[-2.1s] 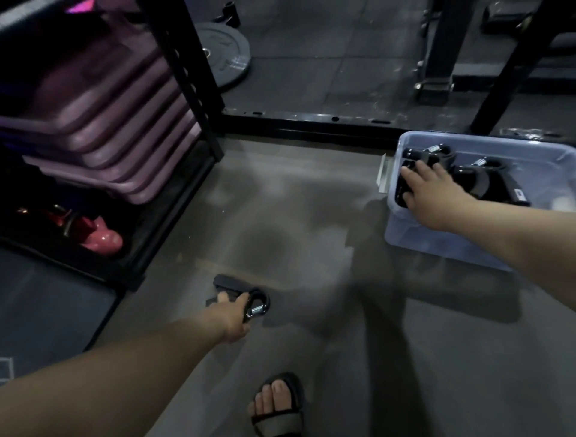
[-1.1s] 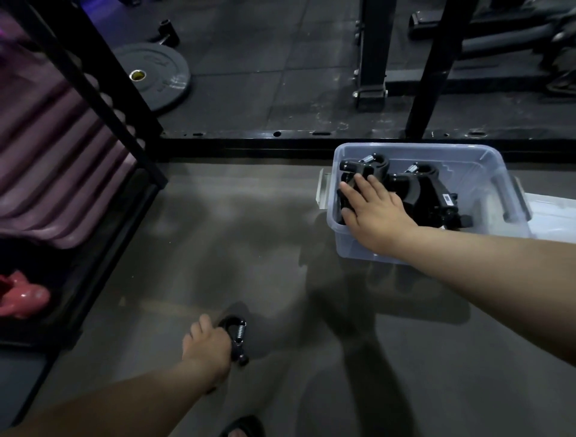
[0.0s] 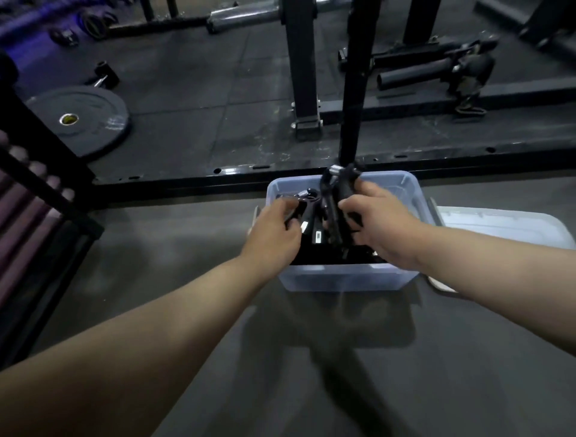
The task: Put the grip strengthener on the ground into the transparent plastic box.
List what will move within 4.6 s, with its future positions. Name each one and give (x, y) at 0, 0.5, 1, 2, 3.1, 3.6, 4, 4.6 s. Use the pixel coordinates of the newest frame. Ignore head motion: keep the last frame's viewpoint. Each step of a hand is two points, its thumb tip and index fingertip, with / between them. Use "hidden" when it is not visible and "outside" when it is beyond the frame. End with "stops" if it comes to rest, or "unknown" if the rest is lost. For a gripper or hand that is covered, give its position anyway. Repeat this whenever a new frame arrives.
black grip strengthener: (340, 205) (398, 229) (419, 235) (396, 212) (402, 207) (397, 228) (394, 226) (401, 223)
left hand: (296, 216)/(302, 208) (305, 247)/(306, 228) (303, 236)/(301, 233) (375, 214)/(373, 200) (365, 222)/(364, 202) stops
right hand: (341, 205)/(330, 189) (389, 227)/(384, 233) (433, 219)/(407, 228) (396, 208)/(397, 213) (419, 206)/(422, 221) (404, 227)/(397, 235) (403, 231)/(403, 240) (413, 211)/(412, 211)

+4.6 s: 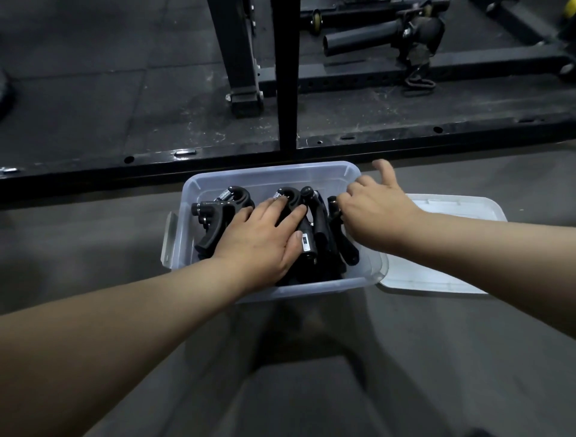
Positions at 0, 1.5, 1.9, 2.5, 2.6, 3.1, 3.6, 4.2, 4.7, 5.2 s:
black grip strengthener: (340, 231) hidden (334, 245) (334, 245) (334, 245) (334, 245) (334, 245) (325, 231) (323, 238) (327, 253)
black grip strengthener: hidden (311, 210) (324, 185) (293, 188) (292, 187) (288, 197) (296, 201) stops
black grip strengthener: hidden (286, 182) (276, 178) (271, 170) (272, 169) (270, 203) (275, 211) stops
left hand: (297, 233)/(298, 206) (294, 203)/(287, 201) (286, 200)/(273, 185) (288, 191)/(264, 163) (281, 195)/(269, 161) (259, 198)/(259, 192) (265, 202)/(268, 189) (273, 223)/(269, 191) (274, 223)/(270, 192) (271, 217)/(267, 188)
right hand: (355, 211)/(355, 211) (314, 227)/(320, 241) (342, 197)/(337, 191) (280, 172)/(281, 183) (288, 176)/(283, 185) (284, 209)/(278, 212) (338, 221)/(340, 226) (328, 261)/(324, 256) (333, 265)/(333, 270) (303, 172)/(304, 179)

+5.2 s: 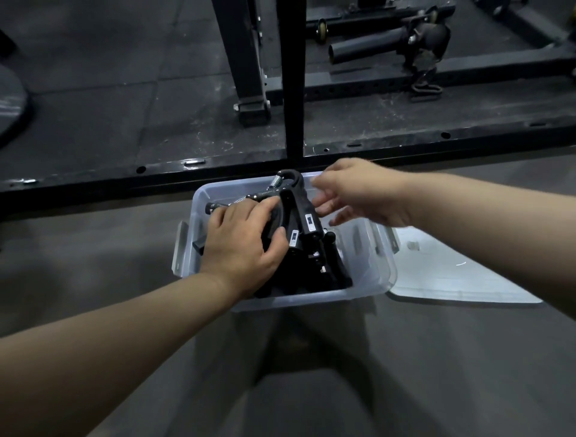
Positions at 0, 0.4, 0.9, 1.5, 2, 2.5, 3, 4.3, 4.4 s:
black grip strengthener: (305, 210) (299, 201) (334, 205) (321, 229) (349, 230) (338, 243) (335, 240) hidden hidden
black grip strengthener: (284, 219) (281, 219) (289, 224) hidden hidden hidden hidden (328, 183) (337, 189)
left hand: (279, 228)/(275, 198) (265, 235)/(274, 215) (277, 243)/(286, 220) (289, 251)/(295, 229) (289, 250)/(296, 227) (289, 251)/(296, 227) (289, 251)/(296, 227) (240, 232)/(235, 220) (248, 236)/(239, 221)
right hand: (311, 183)/(312, 189) (297, 218)/(308, 198) (342, 232)/(317, 168) (312, 229)/(312, 233) (336, 230)/(347, 241) (343, 262)/(342, 263) (348, 270)/(340, 268) (338, 202)/(324, 207) (341, 208)/(326, 198)

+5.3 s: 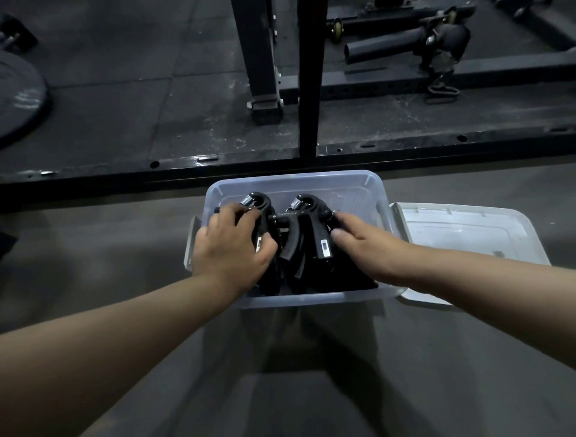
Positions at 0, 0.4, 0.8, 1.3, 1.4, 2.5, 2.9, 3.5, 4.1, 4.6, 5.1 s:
black grip strengthener: (340, 236) (340, 235) (344, 239) (353, 250) (353, 250) (353, 250) (343, 220) (343, 232) (354, 242) stops
left hand: (265, 234)/(255, 217) (272, 240)/(257, 220) (331, 239)/(326, 214) (350, 236)/(344, 238) (355, 244)/(348, 238) (351, 257)/(338, 247) (332, 225)/(329, 211) (333, 234)/(333, 219) (354, 268)/(342, 260) (345, 255)/(344, 244) (353, 271)/(337, 273)
right hand: (339, 228)/(332, 218) (338, 237)/(328, 228) (364, 255)/(355, 232) (409, 254)/(405, 240) (388, 256)/(389, 248) (401, 283)/(381, 276) (416, 188)/(402, 187) (358, 278)/(362, 294) (371, 242)/(368, 246) (394, 271)/(396, 261) (386, 288)/(380, 293)

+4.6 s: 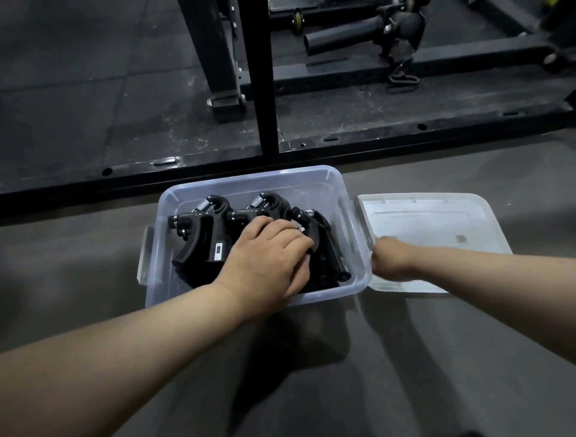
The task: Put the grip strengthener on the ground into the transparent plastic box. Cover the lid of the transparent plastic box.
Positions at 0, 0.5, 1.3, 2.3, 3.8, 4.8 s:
translucent white plastic box lid: (434, 239) (434, 239) (437, 234) (260, 18) (254, 245) (257, 245)
left hand: (304, 255)/(304, 243) (312, 271)/(299, 274) (294, 256)/(294, 231) (193, 178)/(198, 172) (171, 242)/(164, 260) (182, 231)/(154, 238)
right hand: (361, 264)/(363, 254) (354, 282)/(349, 287) (362, 261)/(372, 262) (293, 110)/outside (320, 216)/(349, 213) (327, 218)/(351, 207)

